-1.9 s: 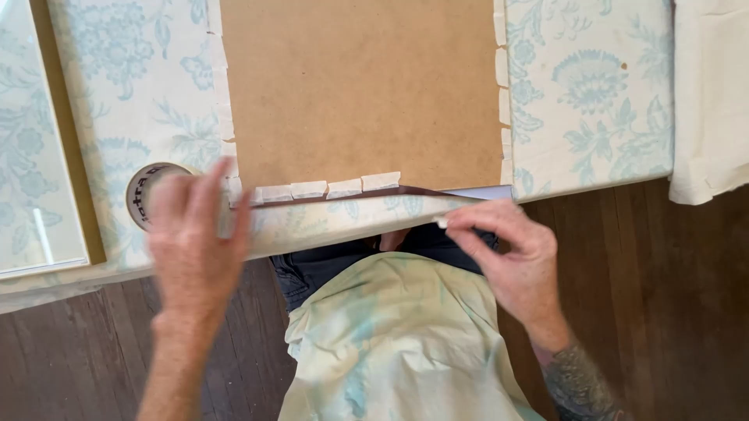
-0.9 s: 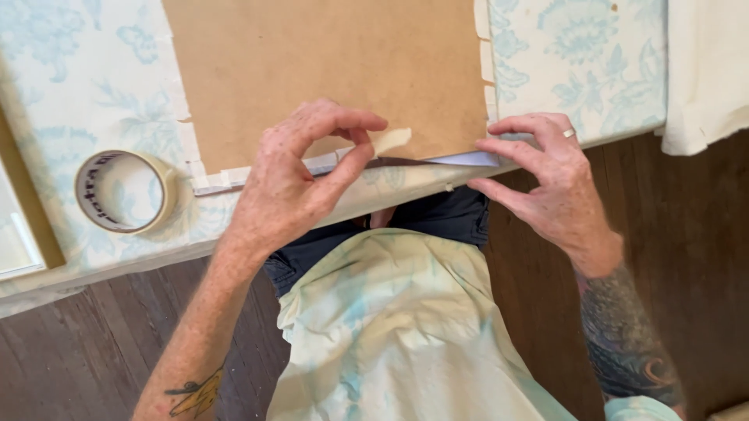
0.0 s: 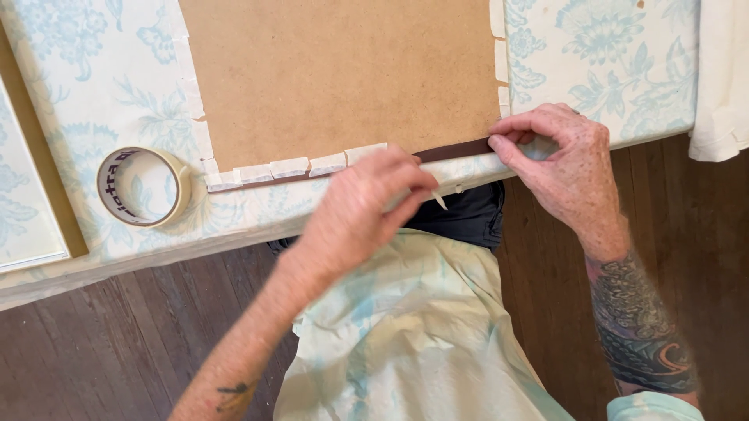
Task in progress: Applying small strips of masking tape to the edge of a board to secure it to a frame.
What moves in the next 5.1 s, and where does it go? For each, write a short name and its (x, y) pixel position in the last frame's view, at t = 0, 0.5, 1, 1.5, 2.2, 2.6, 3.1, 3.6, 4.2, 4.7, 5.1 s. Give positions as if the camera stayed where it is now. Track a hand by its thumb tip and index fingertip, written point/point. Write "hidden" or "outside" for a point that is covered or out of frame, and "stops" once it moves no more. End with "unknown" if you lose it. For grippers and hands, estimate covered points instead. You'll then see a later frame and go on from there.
small strip of masking tape: (439, 200) hidden hidden hidden hidden (483, 176) (494, 186) (464, 149) (445, 143) (397, 158) (395, 160)
left hand: (425, 192)/(429, 180) (451, 202)/(456, 211) (463, 210)/(473, 214) (446, 195)/(469, 192) (462, 192)/(478, 193) (465, 191)/(478, 181) (460, 196)/(468, 185) (443, 212)/(451, 188) (475, 221)/(451, 169) (470, 228)/(447, 171) (472, 227)/(447, 171)
right hand: (493, 138)/(490, 133) (493, 142)/(493, 132) (496, 140)/(496, 130) (504, 135)/(500, 126) (505, 135)/(500, 126) (477, 193)/(484, 159) (499, 175)/(499, 172) (471, 142)/(472, 141) (450, 144)/(458, 137) (404, 154)/(422, 154) (396, 158)/(416, 156)

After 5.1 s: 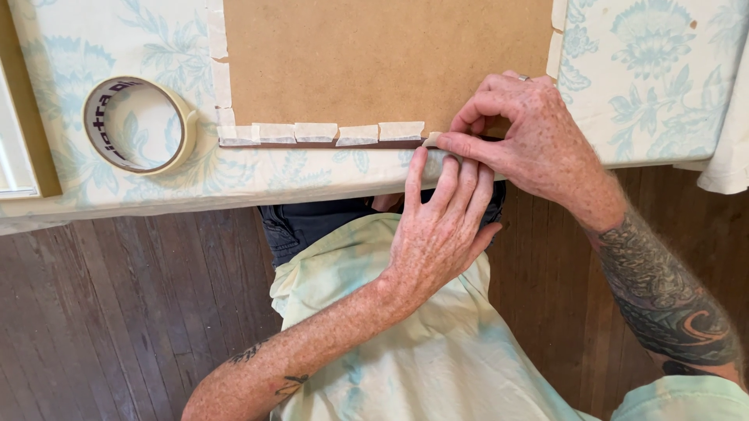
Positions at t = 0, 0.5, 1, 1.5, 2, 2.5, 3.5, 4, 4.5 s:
left hand: (492, 223)/(483, 160) (496, 222)/(482, 162) (499, 224)/(484, 162) (504, 230)/(482, 164) (503, 233)/(487, 175) (506, 242)/(493, 168) (503, 244)/(493, 165) (498, 229)/(495, 167) (478, 230)/(494, 174)
right hand: (437, 137)/(458, 139) (435, 140)/(459, 138) (436, 138)/(458, 139) (437, 135)/(458, 138) (433, 138)/(459, 137) (438, 140)/(468, 132) (430, 145)/(457, 116) (450, 142)/(461, 131) (453, 143)/(453, 137)

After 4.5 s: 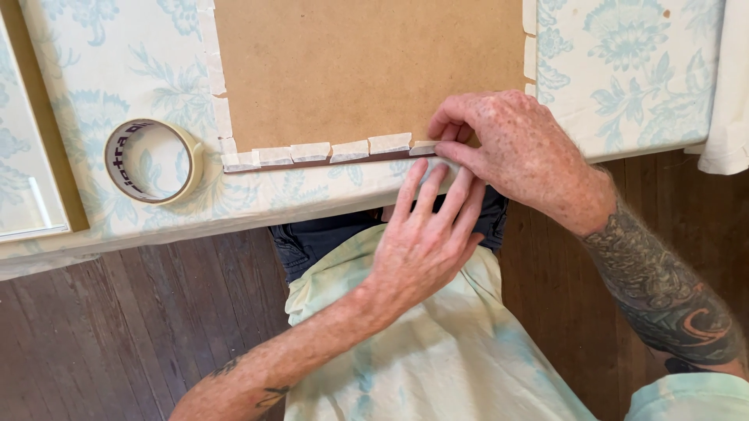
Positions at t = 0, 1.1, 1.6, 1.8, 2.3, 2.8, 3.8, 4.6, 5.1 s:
left hand: (474, 230)/(480, 174) (406, 143)/(407, 145) (410, 139)/(405, 145) (407, 138)/(397, 146) (408, 141)/(396, 146) (408, 141)/(405, 142) unknown
right hand: (438, 148)/(437, 142) (436, 154)/(447, 142) (436, 150)/(453, 148) (438, 147)/(456, 155) (439, 149)/(457, 153) (440, 149)/(455, 148) (441, 152)/(454, 143) (448, 157)/(472, 129) (427, 154)/(470, 131)

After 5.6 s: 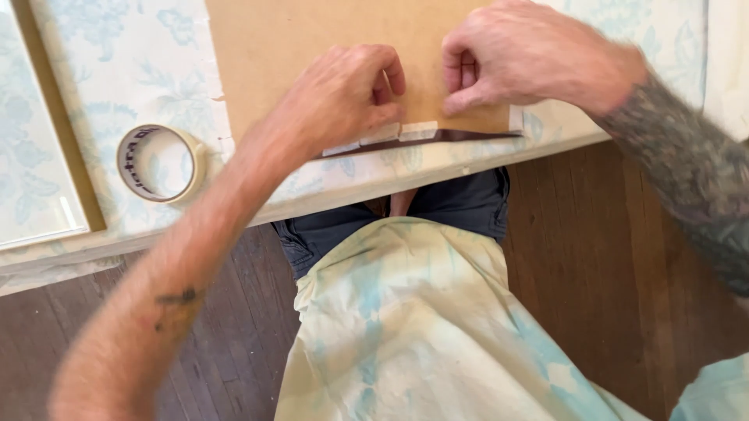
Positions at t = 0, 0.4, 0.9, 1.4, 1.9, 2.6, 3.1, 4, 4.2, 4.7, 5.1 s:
roll of masking tape: (160, 164) (160, 164) (160, 164) (160, 164) (168, 190) (154, 199) (147, 191) (137, 151) (145, 154) stops
small strip of masking tape: hidden hidden hidden hidden hidden (222, 170) (219, 166) (452, 187) (500, 192) (491, 186) (501, 179)
left hand: (388, 111)/(393, 97) (376, 191)/(363, 143) (422, 188)/(393, 128) (228, 192)/(186, 150) (211, 213)/(179, 182) (224, 203)/(207, 165) (204, 179)/(209, 174) (198, 150)/(167, 106) (246, 142)/(217, 102) (480, 187)/(488, 166) (444, 125)/(449, 119)
right hand: (448, 112)/(468, 97) (438, 152)/(424, 124) (437, 147)/(416, 122) (439, 119)/(416, 62) (229, 197)/(196, 134) (236, 173)/(239, 164) (209, 188)/(190, 155) (431, 228)/(433, 221) (508, 195)/(506, 187) (502, 203)/(514, 162) (522, 136)/(532, 125)

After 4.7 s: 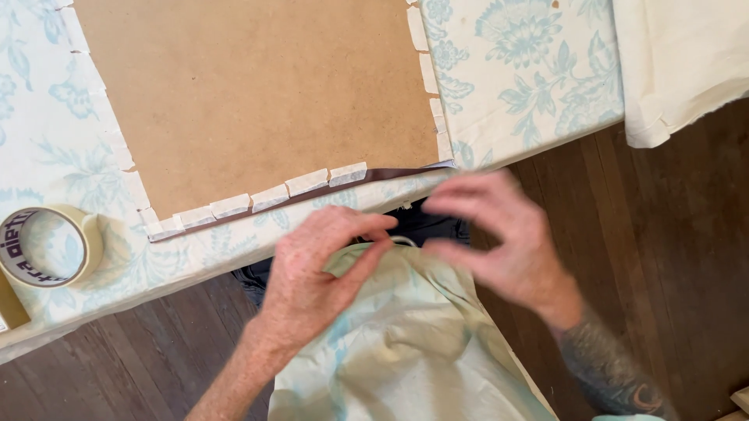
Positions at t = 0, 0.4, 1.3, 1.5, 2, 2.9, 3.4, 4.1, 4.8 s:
small strip of masking tape: (401, 240) (414, 227) (438, 204) (446, 200) (449, 197) (418, 173) (431, 150) (395, 159) (369, 175)
left hand: (392, 240)/(394, 221) (344, 184)/(348, 179) (427, 216)/(445, 205) (444, 238)/(453, 201) (446, 242)/(448, 210) (450, 245)/(437, 209) (436, 229)/(439, 182) (436, 208)/(445, 171) (444, 214)/(456, 172)
right hand: (424, 247)/(428, 205) (440, 170)/(448, 159) (443, 146)/(444, 146) (442, 148)/(442, 143) (444, 229)/(444, 188) (417, 171)/(412, 167) (435, 147)/(430, 145) (402, 155)/(401, 153) (374, 173)/(369, 172)

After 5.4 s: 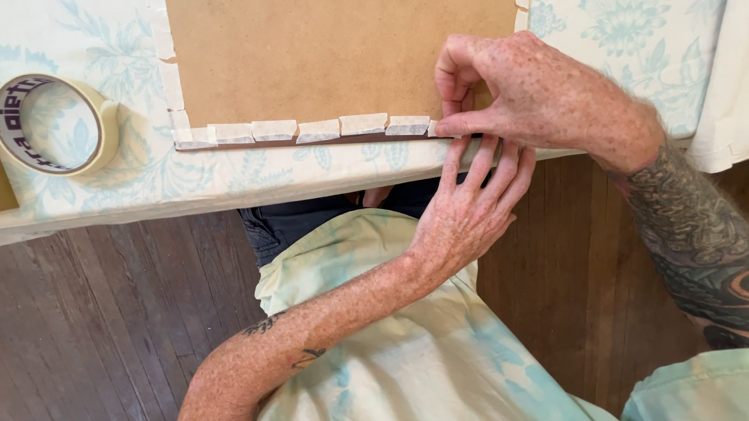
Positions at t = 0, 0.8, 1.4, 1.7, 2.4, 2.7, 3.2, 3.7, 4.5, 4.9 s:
small strip of masking tape: (434, 129) (433, 126) (432, 124) (439, 120) (447, 119) stops
left hand: (496, 200)/(527, 147) (505, 212)/(528, 149) (509, 214)/(531, 149) (511, 218)/(532, 150) (512, 215)/(534, 146) (512, 214)/(535, 144) (502, 205)/(529, 159) (450, 173)/(468, 160) (425, 113)/(421, 118) (434, 120)/(423, 116)
right hand: (437, 128)/(454, 105) (439, 126)/(448, 103) (444, 124)/(440, 92) (438, 126)/(443, 94) (449, 128)/(448, 85) (471, 103)/(458, 78) (473, 132)/(463, 104) (465, 144)/(464, 118) (446, 129)/(466, 122) (449, 124)/(474, 129)

